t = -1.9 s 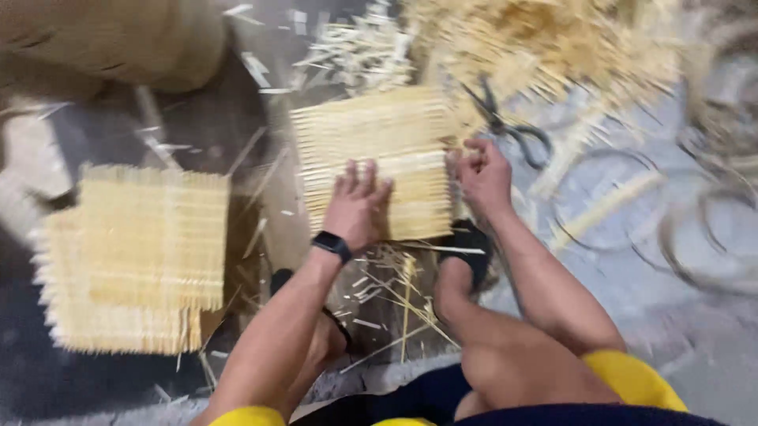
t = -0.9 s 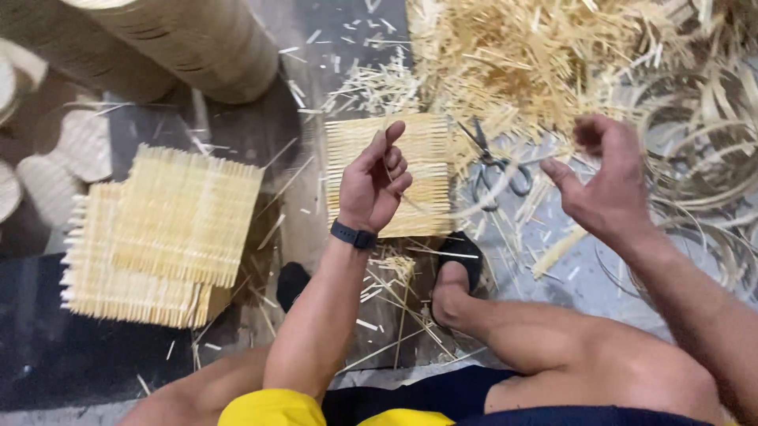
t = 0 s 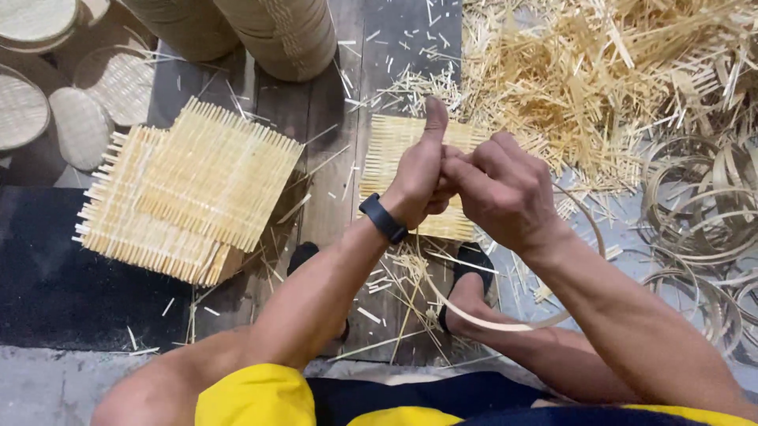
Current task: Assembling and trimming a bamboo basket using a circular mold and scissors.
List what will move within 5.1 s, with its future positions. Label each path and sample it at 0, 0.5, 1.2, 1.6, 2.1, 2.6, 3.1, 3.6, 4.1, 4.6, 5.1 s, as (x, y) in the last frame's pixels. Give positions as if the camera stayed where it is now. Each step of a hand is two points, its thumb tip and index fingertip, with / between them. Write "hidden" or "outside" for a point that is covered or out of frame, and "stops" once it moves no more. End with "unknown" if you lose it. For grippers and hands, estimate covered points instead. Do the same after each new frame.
thin bamboo hoop: (515, 254) (474, 177) (448, 183) (421, 171) (407, 172) (406, 177) (405, 182) (401, 195) (419, 180) (410, 181) (411, 180)
left hand: (427, 101)/(432, 170) (384, 123)/(402, 139) (385, 131)/(383, 151) (364, 141)/(360, 144) (362, 173)/(355, 167) (360, 175)/(353, 172) (358, 182)/(352, 178) (357, 184)/(351, 178) (408, 140)/(408, 139) (403, 140)/(399, 148) (416, 152)/(407, 144)
right hand: (446, 168)/(453, 173) (575, 132)/(540, 146) (525, 140)/(520, 175) (476, 176)/(479, 169) (450, 177)/(453, 175) (449, 178)/(453, 173) (450, 185)/(455, 181) (424, 194)/(439, 173) (381, 232)/(385, 193) (415, 145)/(417, 155) (548, 172)/(553, 173)

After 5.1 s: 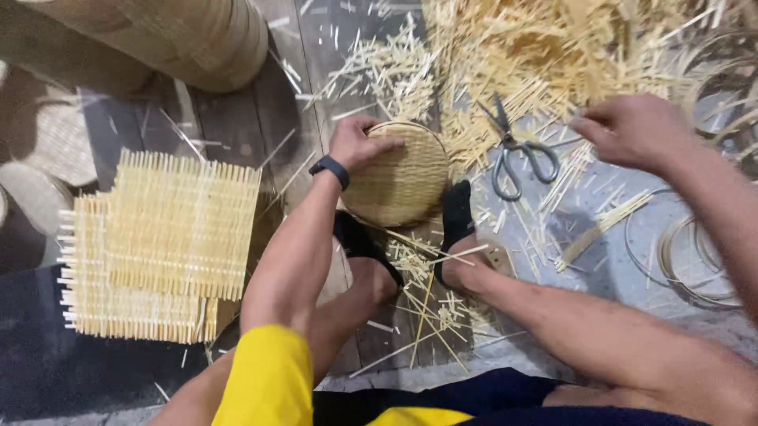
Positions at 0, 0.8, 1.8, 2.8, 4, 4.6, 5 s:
woven bamboo mat: (397, 174) (399, 165) (393, 175) (409, 170) (422, 157) (421, 167) (414, 164)
round wooden mold: hidden (383, 172) (389, 182) (401, 181) (406, 176) (407, 185) (401, 181)
large metal scissors: (512, 147) (500, 155) (467, 183) (465, 162) (471, 154) (457, 152) (468, 155)
left hand: (398, 136)/(387, 125) (403, 169)/(357, 140) (415, 192)/(399, 158) (420, 209)/(415, 165) (431, 212)/(414, 156) (404, 212)/(429, 176) (428, 198)/(402, 151)
right hand: (573, 125)/(582, 121) (498, 181)/(509, 172) (454, 199)/(468, 208) (476, 179)/(492, 168) (480, 174)/(495, 160) (475, 170)/(485, 153) (470, 178)/(490, 153)

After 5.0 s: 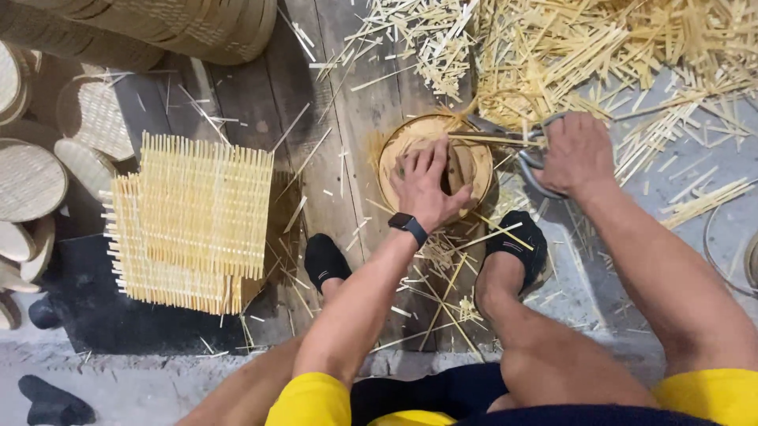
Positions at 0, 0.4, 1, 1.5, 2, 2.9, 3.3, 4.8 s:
woven bamboo mat: (435, 169) (428, 168) (428, 172) (436, 171) (436, 173) (441, 178) (443, 181) (416, 162)
thin bamboo hoop: (435, 169) (428, 169) (428, 172) (436, 171) (436, 173) (441, 178) (443, 181) (413, 159)
round wooden mold: (436, 170) (429, 169) (428, 172) (437, 173) (437, 175) (439, 181) (443, 183) (456, 176)
large metal scissors: (521, 141) (512, 139) (515, 146) (499, 135) (510, 140) (587, 122) stops
left hand: (467, 190)/(438, 135) (445, 208)/(449, 156) (459, 195)/(416, 140) (456, 207)/(448, 144) (439, 215)/(465, 160) (438, 124)/(429, 118) (392, 171)/(392, 174) (380, 164)/(388, 155)
right hand: (526, 164)/(557, 133) (540, 167)/(559, 151) (523, 164)/(547, 140) (517, 155)/(544, 129) (524, 157)/(544, 137) (485, 164)/(492, 167) (493, 191)/(490, 194) (467, 184)/(481, 151)

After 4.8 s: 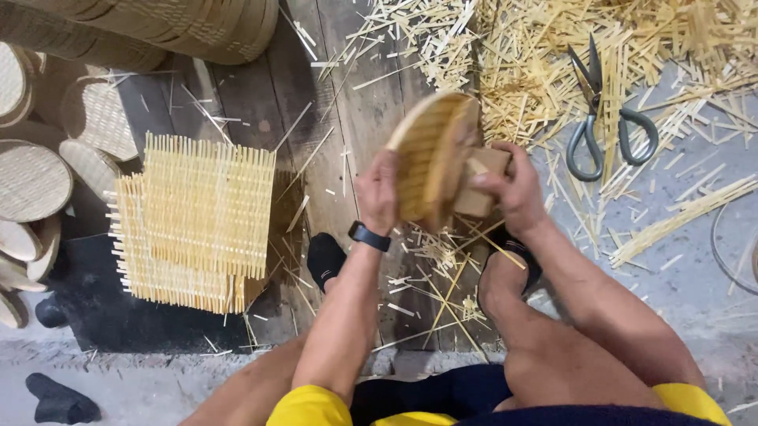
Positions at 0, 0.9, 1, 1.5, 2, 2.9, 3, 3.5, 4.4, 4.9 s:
woven bamboo mat: (426, 156) (434, 93) outside outside outside hidden hidden hidden hidden hidden
thin bamboo hoop: (424, 154) (434, 93) outside outside outside hidden hidden hidden hidden hidden
round wooden mold: (467, 172) (610, 157) (614, 162) (619, 179) (612, 181) (436, 173) (436, 173) hidden hidden hidden
woven bamboo mat: (210, 205) (210, 205) (210, 205) (210, 205) (210, 205) (207, 206) (246, 172) (430, 174) (422, 161) (431, 152)
left hand: (391, 158)/(398, 150) (407, 181)/(419, 148) (318, 102)/(329, 77) (71, 23)/outside (93, 38)/outside (259, 200)/(245, 186) (288, 177)/(285, 166) (384, 182)/(338, 164) (424, 216)/(442, 181) (425, 226)/(448, 185)
right hand: (478, 179)/(492, 146) (581, 172)/(664, 130) (586, 177)/(666, 140) (590, 195)/(674, 158) (596, 189)/(668, 145) (534, 160)/(532, 161) (550, 154)/(544, 148) (479, 179)/(484, 161) (478, 167)/(489, 150) (532, 158)/(557, 142)

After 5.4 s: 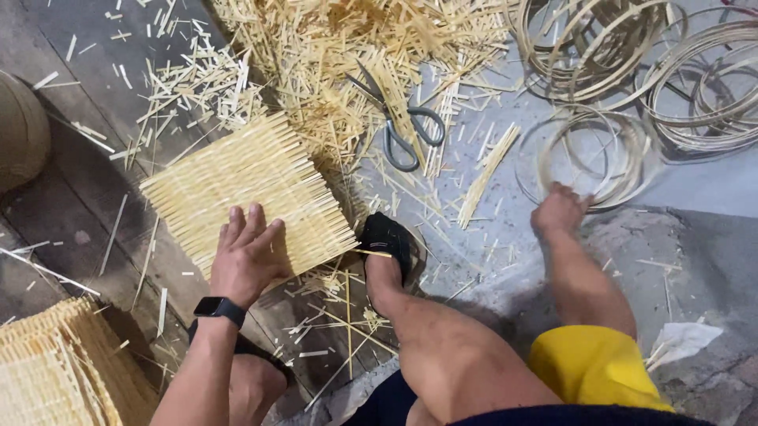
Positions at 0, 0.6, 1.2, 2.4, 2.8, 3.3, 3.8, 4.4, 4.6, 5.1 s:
woven bamboo mat: (249, 204) (250, 208) (243, 226) (243, 226) (243, 226) (243, 226) (243, 226) (243, 226) (236, 218) (222, 218)
thin bamboo hoop: (589, 156) (555, 117) (306, 269) (238, 240) (256, 205) (269, 204) (275, 202) (275, 204) (265, 216) (252, 214)
left hand: (282, 273)/(279, 222) (283, 267)/(276, 216) (177, 240)/(205, 220) (99, 227)/(122, 245) (186, 234)/(181, 225) (220, 230)/(211, 228) (228, 232)/(220, 232) (230, 233)/(222, 229) (217, 178)/(200, 165) (212, 177)/(221, 174)
right hand: (540, 208)/(558, 184) (528, 177)/(531, 177) (327, 236)/(287, 203) (283, 140)/(294, 170) (302, 170)/(306, 160) (309, 170)/(311, 159) (317, 171)/(320, 158) (310, 179)/(312, 164) (268, 286)/(242, 235) (233, 194)/(217, 175)

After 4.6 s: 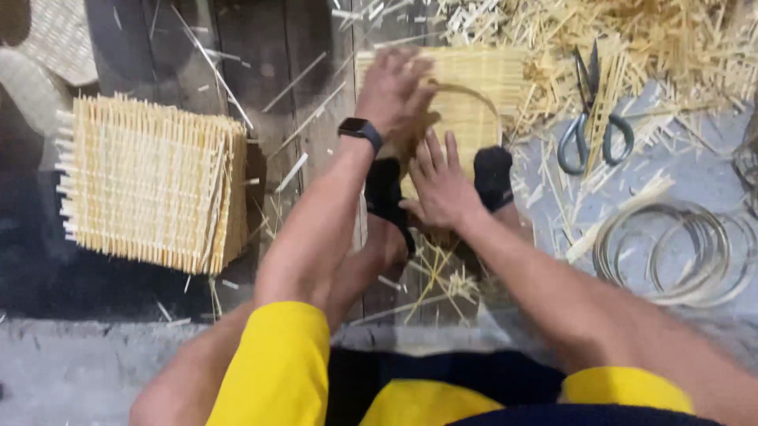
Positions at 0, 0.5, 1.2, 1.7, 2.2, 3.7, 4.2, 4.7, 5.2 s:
round wooden mold: hidden hidden hidden (441, 130) (438, 133) (458, 163) stops
large metal scissors: (592, 111) (592, 111) (592, 111) (589, 123) (562, 140) (509, 147) (502, 130) (508, 142) (511, 152)
woven bamboo mat: (444, 130) (433, 122) (453, 103) (458, 131) (458, 129) (474, 160) (479, 151) stops
thin bamboo hoop: (441, 144) (433, 135) (446, 100) (441, 131) (440, 136) (460, 162) stops
left hand: (424, 84)/(416, 63) (421, 80)/(422, 83) (434, 95)/(420, 63) (433, 157)/(404, 115) (455, 161)/(448, 97) (452, 204)/(471, 129) (476, 167)/(424, 89) (464, 194)/(453, 131) (440, 184)/(470, 134)
right hand: (400, 207)/(411, 149) (436, 107)/(437, 81) (688, 107)/(691, 102) (579, 148)/(595, 146) (553, 172)/(594, 148) (529, 164)/(552, 142) (525, 149)/(552, 130) (526, 161)/(551, 139) (541, 169)/(550, 154)

